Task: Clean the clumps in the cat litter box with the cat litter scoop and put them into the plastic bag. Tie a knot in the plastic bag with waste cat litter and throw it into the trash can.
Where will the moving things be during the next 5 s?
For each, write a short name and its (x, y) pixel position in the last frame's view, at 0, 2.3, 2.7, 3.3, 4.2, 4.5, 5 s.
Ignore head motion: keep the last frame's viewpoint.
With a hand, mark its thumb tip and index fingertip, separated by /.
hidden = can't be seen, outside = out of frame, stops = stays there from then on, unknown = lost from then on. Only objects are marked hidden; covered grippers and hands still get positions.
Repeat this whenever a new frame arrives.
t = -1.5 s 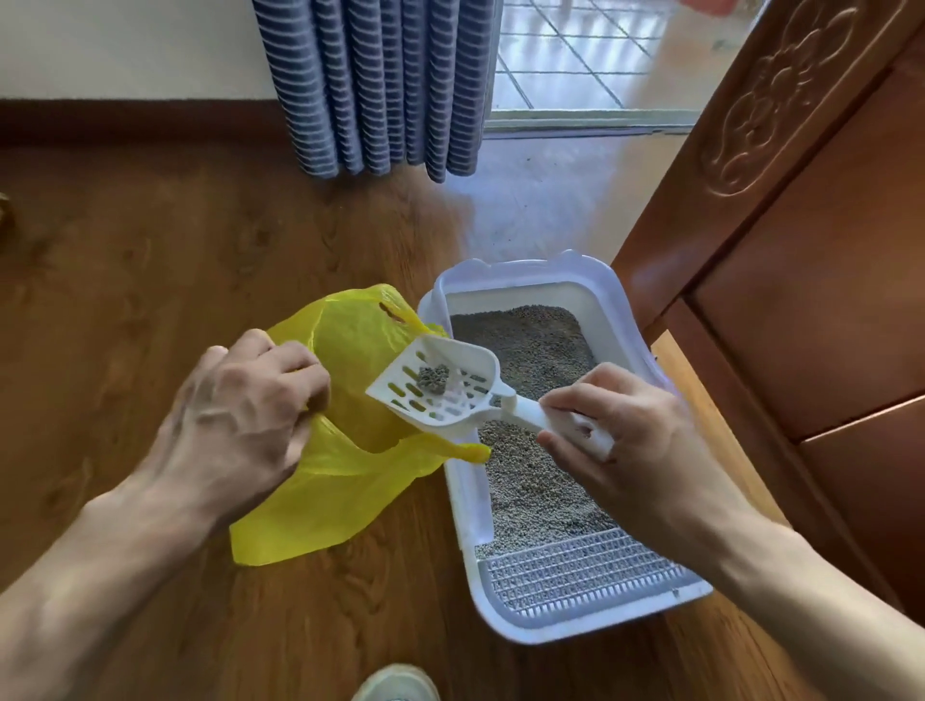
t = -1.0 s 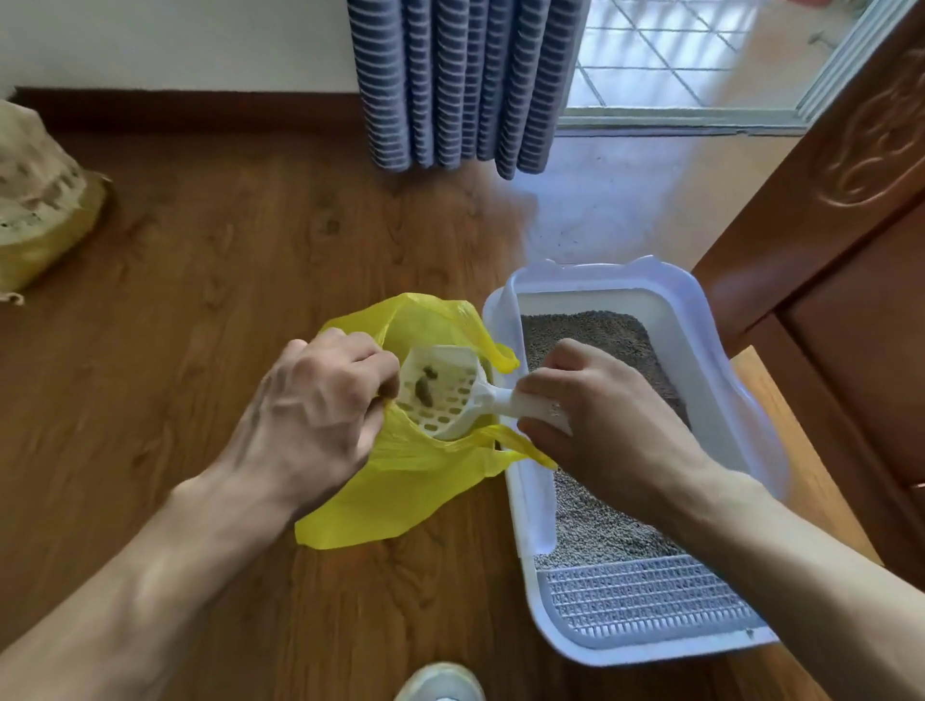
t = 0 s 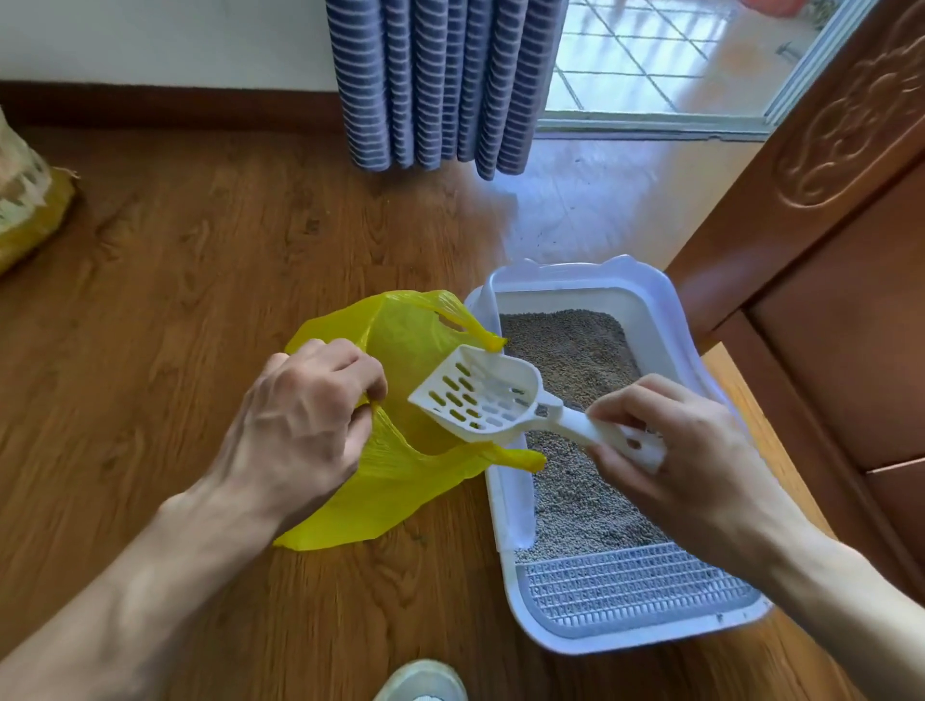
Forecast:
white slotted litter scoop: (517, 406) hidden outside outside stops
yellow plastic bag: (400, 426) (379, 420) (379, 420) (379, 420) (373, 452) (361, 498) (375, 663)
left hand: (369, 413)/(376, 402) (352, 664)/(366, 614) (332, 681)/(343, 628) (319, 625)/(339, 566) (313, 464)/(333, 461) (289, 531)/(288, 518) outside/(354, 698)

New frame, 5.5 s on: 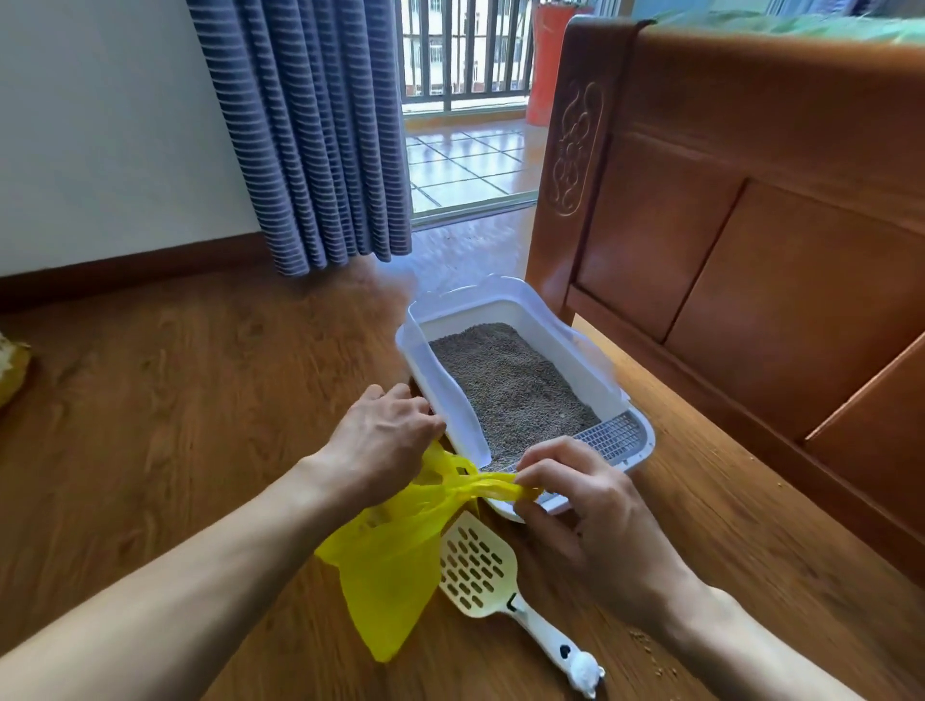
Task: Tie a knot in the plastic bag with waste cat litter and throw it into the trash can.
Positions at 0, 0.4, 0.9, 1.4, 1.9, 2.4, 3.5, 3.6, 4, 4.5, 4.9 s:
yellow plastic bag: (402, 542) (400, 546) (362, 528) (365, 534) (386, 473) (415, 337) hidden hidden hidden hidden outside
left hand: (418, 446)/(436, 430) (363, 464)/(357, 454) (243, 407)/(213, 435) (255, 411)/(255, 415) (271, 347)/(285, 342) outside/(113, 90) unknown
right hand: (516, 501)/(513, 496) (543, 485)/(528, 471) (479, 417)/(483, 363) (519, 468)/(530, 432) (514, 382)/(526, 390) (599, 239)/(632, 300) unknown

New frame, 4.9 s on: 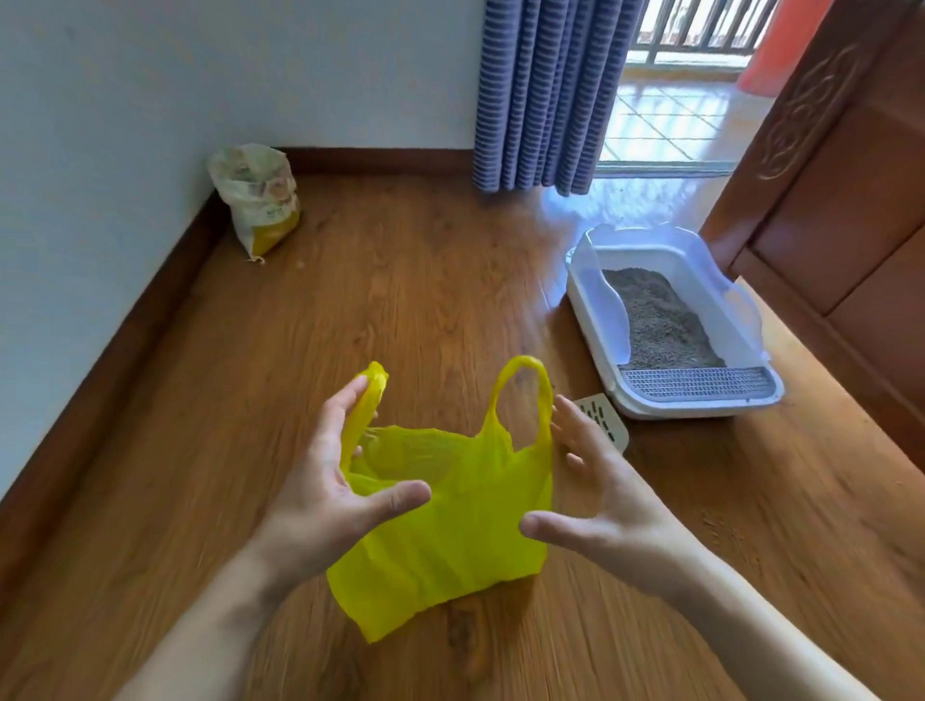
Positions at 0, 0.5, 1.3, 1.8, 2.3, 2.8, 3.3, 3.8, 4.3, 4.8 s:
yellow plastic bag: (445, 513) (431, 527) (439, 569) (442, 582) (463, 604) (474, 609) (474, 598) (467, 598) (470, 601) (470, 593)
left hand: (436, 493)/(382, 375) (374, 458)/(384, 465) (379, 429)/(400, 470) (420, 460)/(450, 463) (480, 521)/(481, 514) (489, 549)/(482, 524) (466, 532)/(442, 532) (466, 511)/(445, 519) (475, 528)/(455, 523) (464, 548)/(458, 544)
right hand: (516, 531)/(544, 400) (465, 487)/(464, 484) (484, 495)/(492, 508) (449, 551)/(430, 552) (457, 551)/(470, 513) (465, 541)/(491, 529) (480, 530)/(508, 527) (478, 544)/(493, 551) (463, 557)/(472, 557) (468, 523)/(462, 541)

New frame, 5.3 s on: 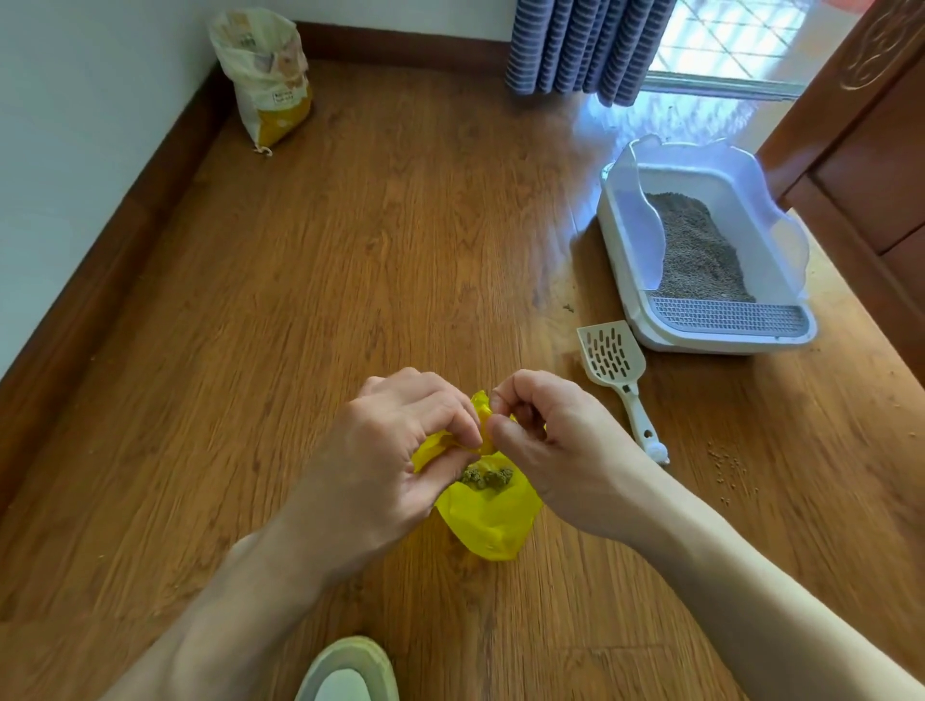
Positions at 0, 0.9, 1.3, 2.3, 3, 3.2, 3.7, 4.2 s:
yellow plastic bag: (484, 484) (449, 449) (460, 459) (463, 471) (442, 477) stops
left hand: (479, 452)/(476, 447) (365, 422)/(366, 427) (429, 409)/(401, 436) (395, 447)/(413, 458) (362, 431)/(381, 415) (390, 423)/(384, 360) (368, 439)/(359, 423) (375, 415)/(389, 413)
right hand: (484, 418)/(495, 432) (547, 395)/(541, 411) (521, 391)/(521, 416) (508, 456)/(517, 470) (535, 435)/(528, 417) (523, 433)/(526, 397) (487, 440)/(502, 432) (475, 446)/(477, 446)

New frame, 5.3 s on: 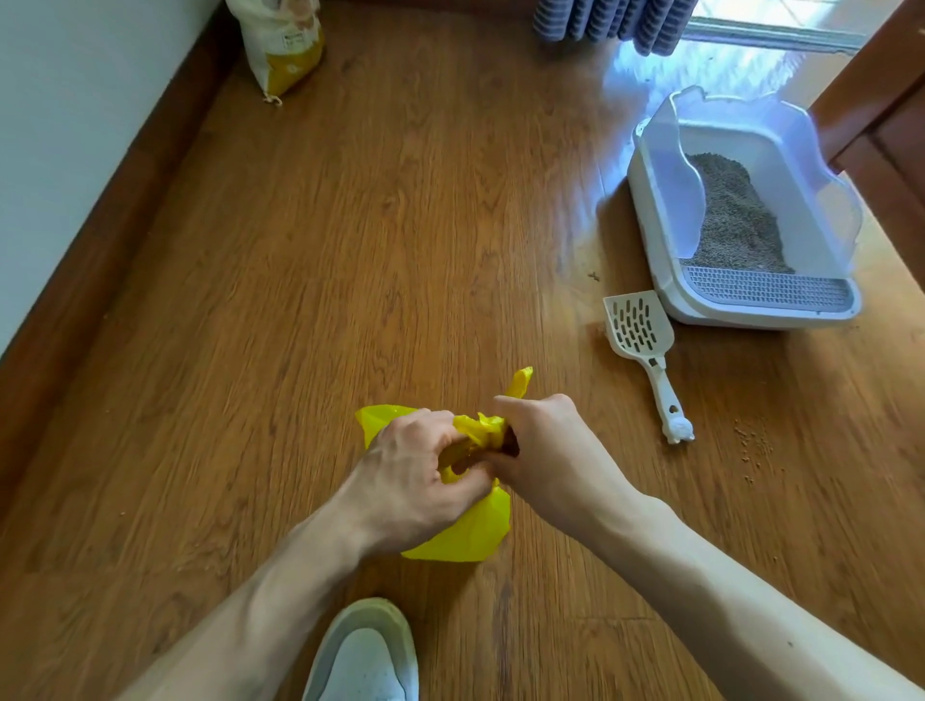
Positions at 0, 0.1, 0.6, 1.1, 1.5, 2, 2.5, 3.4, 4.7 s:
yellow plastic bag: (455, 494) (455, 500) (451, 501) (455, 469) (455, 455) (473, 471) (476, 480) (478, 512) (461, 460)
left hand: (497, 460)/(476, 467) (513, 453)/(486, 465) (463, 411)/(453, 440) (446, 403)/(449, 399) (466, 412)/(468, 405) (482, 437)/(476, 422) (479, 430)/(473, 422) (482, 449)/(475, 433) (378, 423)/(379, 442)
right hand: (483, 456)/(506, 450) (493, 453)/(507, 454) (483, 442)/(511, 455) (485, 412)/(487, 442) (478, 430)/(469, 404) (462, 445)/(497, 443) (478, 450)/(513, 455) (491, 438)/(467, 439) (540, 428)/(560, 460)

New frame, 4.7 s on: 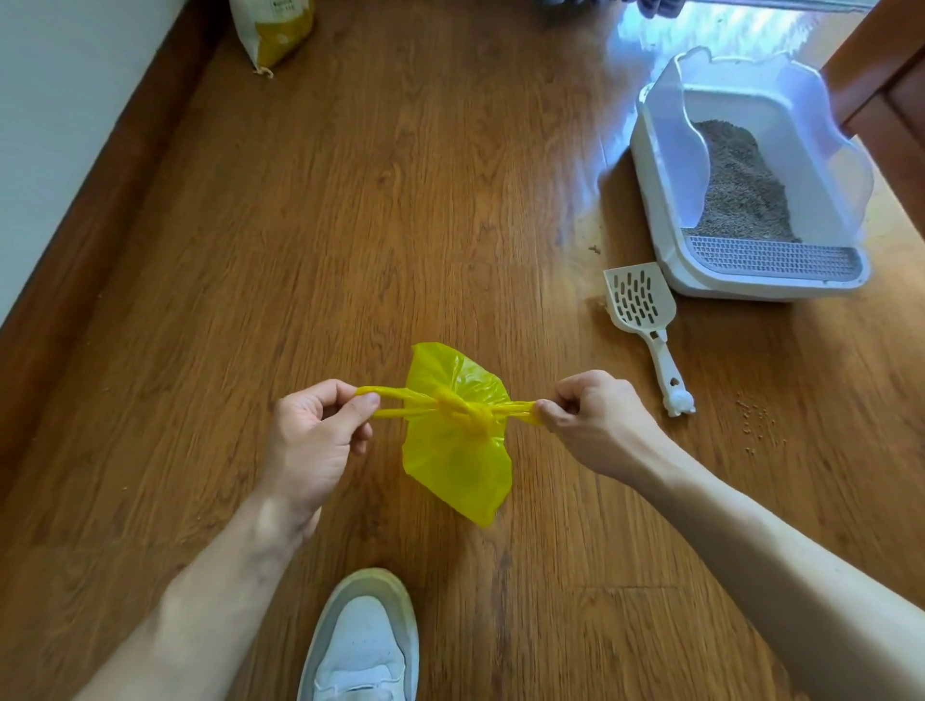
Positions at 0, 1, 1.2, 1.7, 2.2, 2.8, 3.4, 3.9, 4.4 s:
yellow plastic bag: (457, 431) (471, 406) (467, 420) (457, 402) (481, 455) (482, 464) (487, 475) (476, 454) (473, 450)
left hand: (372, 395)/(374, 413) (367, 381)/(367, 397) (369, 380)/(371, 395) (437, 381)/(438, 367) (469, 391)/(466, 356) (498, 418)/(488, 410) (498, 409)/(488, 407) (486, 394)/(475, 403) (497, 402)/(474, 405)
right hand: (537, 398)/(557, 431) (558, 370)/(562, 381) (556, 368)/(553, 390) (513, 389)/(506, 383) (507, 396)/(493, 373) (480, 426)/(478, 414) (489, 413)/(508, 407) (484, 403)/(516, 402) (493, 429)/(483, 409)

